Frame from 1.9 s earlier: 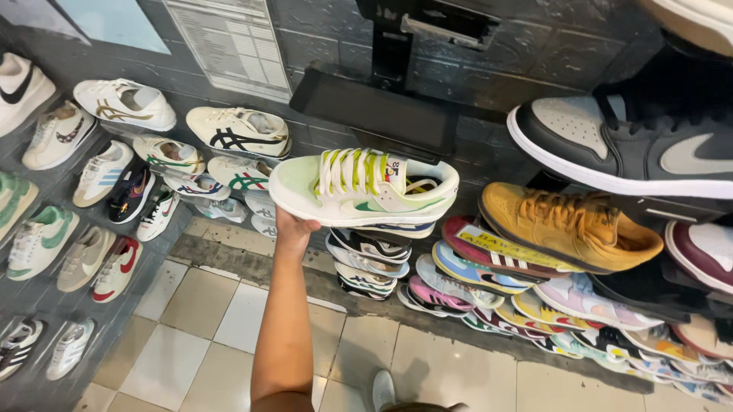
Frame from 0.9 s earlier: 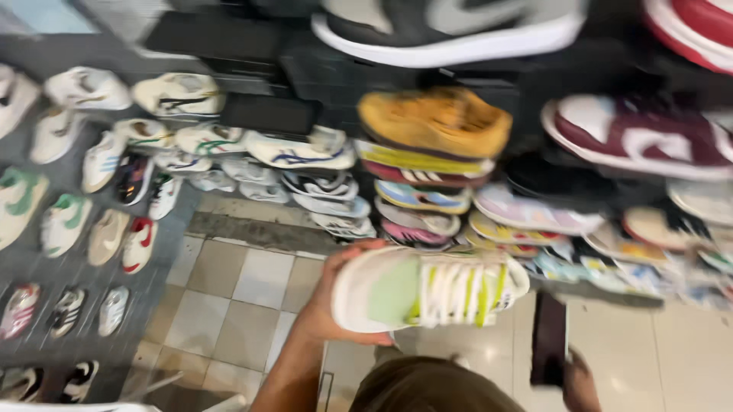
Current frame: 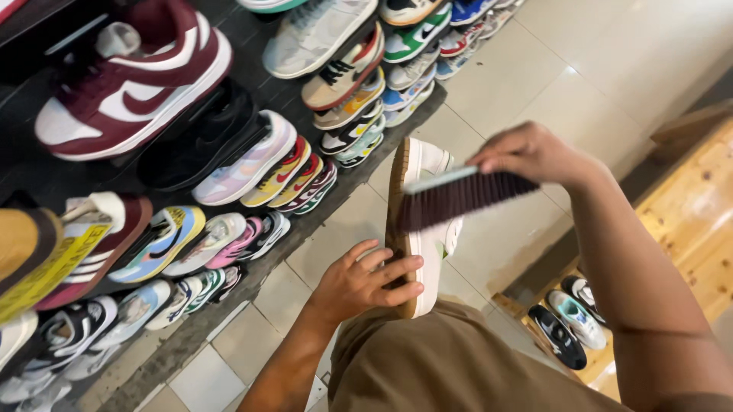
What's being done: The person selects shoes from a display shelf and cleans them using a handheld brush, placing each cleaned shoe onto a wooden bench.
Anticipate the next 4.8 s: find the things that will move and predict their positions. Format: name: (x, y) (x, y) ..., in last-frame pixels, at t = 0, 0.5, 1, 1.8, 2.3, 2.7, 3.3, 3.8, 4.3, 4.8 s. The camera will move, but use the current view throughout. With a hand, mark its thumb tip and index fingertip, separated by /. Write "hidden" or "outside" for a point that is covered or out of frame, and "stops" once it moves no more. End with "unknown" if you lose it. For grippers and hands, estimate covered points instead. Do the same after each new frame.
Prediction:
white and green sneaker with lime laces: (420, 229) (429, 240) (400, 212) (416, 193) (387, 203) (373, 197) (366, 210) (336, 231) (364, 222) (484, 235)
hand brush with dark bristles and pale handle: (467, 196) (471, 208) (454, 190) (410, 216) (409, 207) (529, 214) (496, 197) (493, 212) (512, 257) (535, 323)
left hand: (406, 291)/(427, 292) (419, 287)/(439, 286) (408, 238)/(356, 194) (408, 226)/(352, 186) (372, 203)/(334, 205) (312, 211)/(314, 195) (320, 222)/(311, 175) (280, 236)/(287, 182) (331, 229)/(317, 173) (450, 189)/(449, 165)
right hand: (481, 180)/(473, 173) (486, 195)/(478, 188) (482, 205)/(482, 180) (442, 235)/(440, 220) (434, 238)/(432, 224) (543, 236)/(552, 222) (519, 232)/(525, 216) (519, 237)/(519, 226) (515, 276)/(529, 260) (540, 296)/(533, 288)

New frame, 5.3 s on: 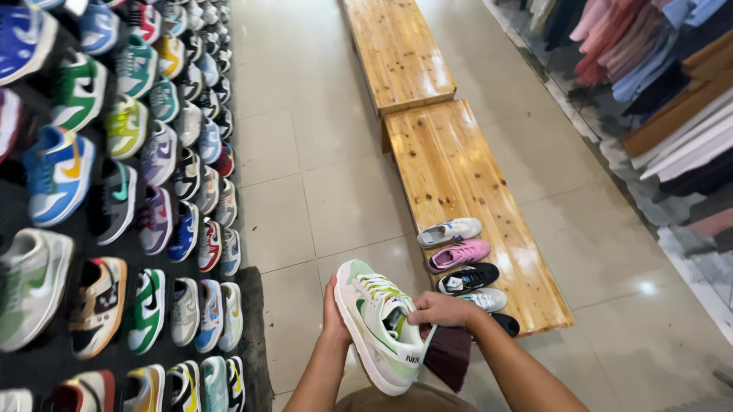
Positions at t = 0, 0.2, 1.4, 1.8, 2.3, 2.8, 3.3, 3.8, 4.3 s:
white and green sneaker with lime laces: (379, 326) (378, 301) (428, 201) (438, 208) (448, 213) (437, 206) (437, 206) (437, 206) hidden
hand brush with dark bristles and pale handle: (447, 355) (434, 340) (396, 252) (426, 295) (434, 311) (453, 317) (484, 289) (385, 263) (315, 323)
left hand: (337, 283)/(365, 282) (341, 266)/(364, 270) (386, 218)/(389, 211) (399, 217)/(402, 212) (411, 228)/(415, 223) (415, 230)/(413, 223) (343, 272)/(340, 271) outside outside
right hand: (407, 329)/(420, 338) (401, 312)/(411, 321) (414, 237)/(411, 246) (442, 288)/(438, 295) (453, 308)/(448, 310) (469, 303)/(465, 308) (480, 272)/(488, 278) (374, 250)/(385, 252) (296, 328)/(311, 310)

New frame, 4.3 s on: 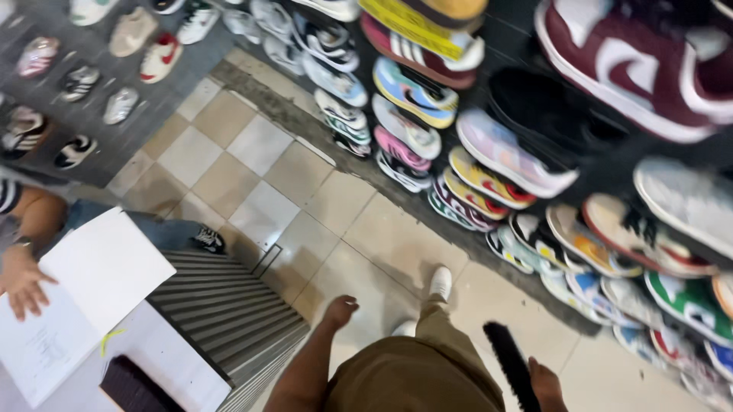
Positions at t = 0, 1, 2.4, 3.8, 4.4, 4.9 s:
hand brush with dark bristles and pale handle: (512, 366) (477, 278) (400, 245) (458, 251) (476, 240) (523, 251)
cream slip-on sneaker with navy stripes: hidden (320, 14) (313, 47) (422, 168) (423, 197) (427, 211)
left hand: (366, 307)/(362, 303) (291, 40)/(290, 34) (258, 0)/(270, 14) (392, 194)/(417, 134) (366, 229)/(405, 211) (386, 237)/(412, 183)
right hand: (527, 353)/(525, 373) (479, 278)/(479, 278) (411, 241)/(408, 248) (450, 270)/(468, 264) (476, 269)/(492, 256) (519, 276)/(536, 264)

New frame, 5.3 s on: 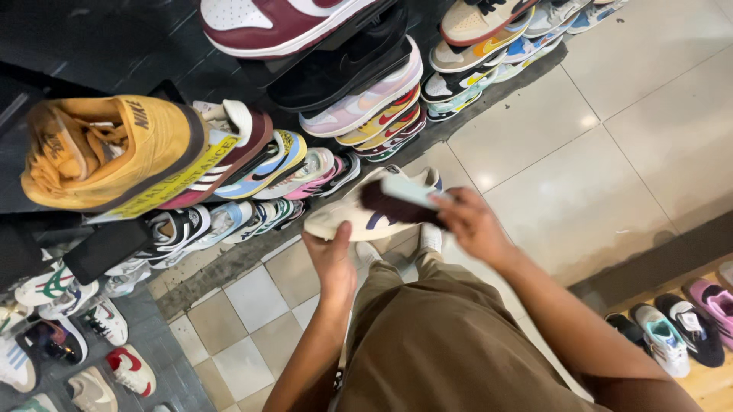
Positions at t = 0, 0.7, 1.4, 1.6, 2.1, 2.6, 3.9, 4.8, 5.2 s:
hand brush with dark bristles and pale handle: (407, 200) (417, 192) (411, 169) (400, 185) (431, 184) (442, 175) (446, 162) (503, 243) (501, 272)
cream slip-on sneaker with navy stripes: (364, 213) (364, 222) (326, 239) (327, 241) (329, 248) (342, 257) (337, 214) (385, 230) (408, 228)
left hand: (355, 226)/(320, 220) (377, 261)/(318, 222) (326, 274)/(273, 244) (332, 275)/(279, 247) (315, 264)/(275, 242) (256, 266)/(270, 235) (277, 255)/(300, 255) (334, 239)/(318, 217) (366, 230)/(351, 198)
right hand: (442, 221)/(432, 205) (449, 208)/(441, 194) (445, 178)/(434, 165) (427, 186)/(416, 172) (460, 180)/(448, 166) (476, 178)/(466, 161) (481, 173)/(469, 158) (457, 200)/(448, 210) (472, 238)/(454, 226)

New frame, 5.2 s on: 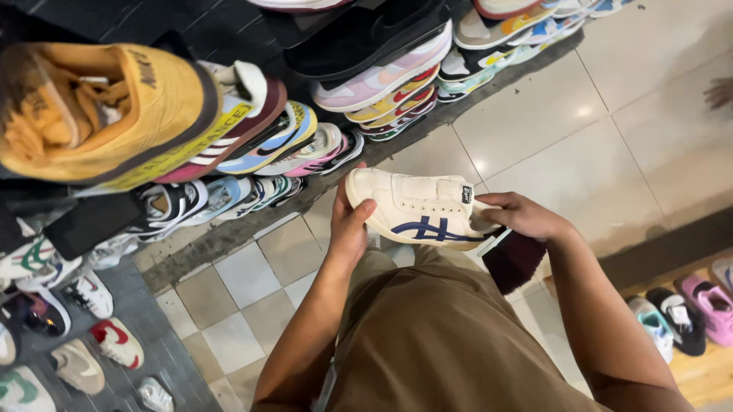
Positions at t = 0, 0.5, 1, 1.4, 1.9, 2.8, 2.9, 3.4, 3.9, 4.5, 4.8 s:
hand brush with dark bristles and pale handle: (512, 257) (486, 274) (475, 248) (455, 217) (459, 188) (475, 176) (480, 174) (453, 192) (446, 195) (412, 162) (336, 278)
cream slip-on sneaker with navy stripes: (419, 208) (402, 218) (361, 217) (336, 218) (330, 223) (334, 225) (335, 225) (317, 237) (312, 240) (254, 268) (257, 268)
left hand: (377, 209)/(361, 174) (330, 203)/(339, 180) (287, 230)/(302, 214) (263, 245)/(286, 227) (260, 254)/(298, 246) (266, 265)/(292, 233) (269, 266)/(291, 234) (254, 282)/(265, 238) (246, 288)/(245, 238) (283, 313)/(210, 269) (296, 318)/(230, 276)
right hand: (484, 222)/(465, 209) (466, 228)/(459, 220) (436, 208)/(422, 198) (403, 181)/(390, 180) (400, 177)/(383, 177) (415, 166)/(396, 180) (419, 165)/(402, 181) (400, 176)/(390, 196) (403, 183)/(402, 199) (429, 162)/(422, 163) (358, 275)/(345, 235)

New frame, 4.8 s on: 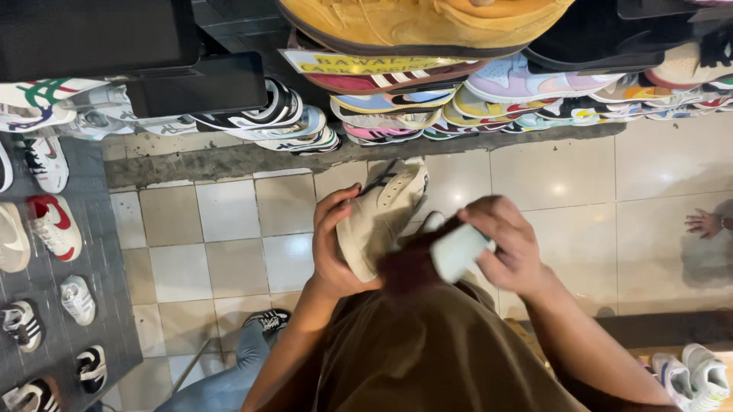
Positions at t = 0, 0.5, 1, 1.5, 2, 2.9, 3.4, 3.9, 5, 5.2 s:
hand brush with dark bristles and pale handle: (435, 257) (436, 242) (476, 180) (468, 170) (471, 148) (404, 216) (525, 310) (564, 389) outside outside
cream slip-on sneaker with navy stripes: (380, 217) (383, 210) (375, 204) (379, 216) (414, 235) (372, 193) (471, 206) (592, 295) outside outside
left hand: (402, 283)/(349, 214) (410, 262)/(351, 206) (394, 242)/(340, 192) (397, 270)/(364, 211) (409, 304)/(435, 290) (351, 188)/(334, 193) (452, 164)/(442, 163) (628, 239)/(616, 243) (652, 170)/(635, 154) (627, 203)/(616, 191)
right hand: (468, 264)/(459, 220) (467, 253)/(469, 216) (489, 196)/(502, 171) (485, 188)/(493, 164) (487, 160)/(489, 137) (422, 239)/(431, 218) (525, 317)/(525, 307) (582, 356)/(576, 341) outside outside

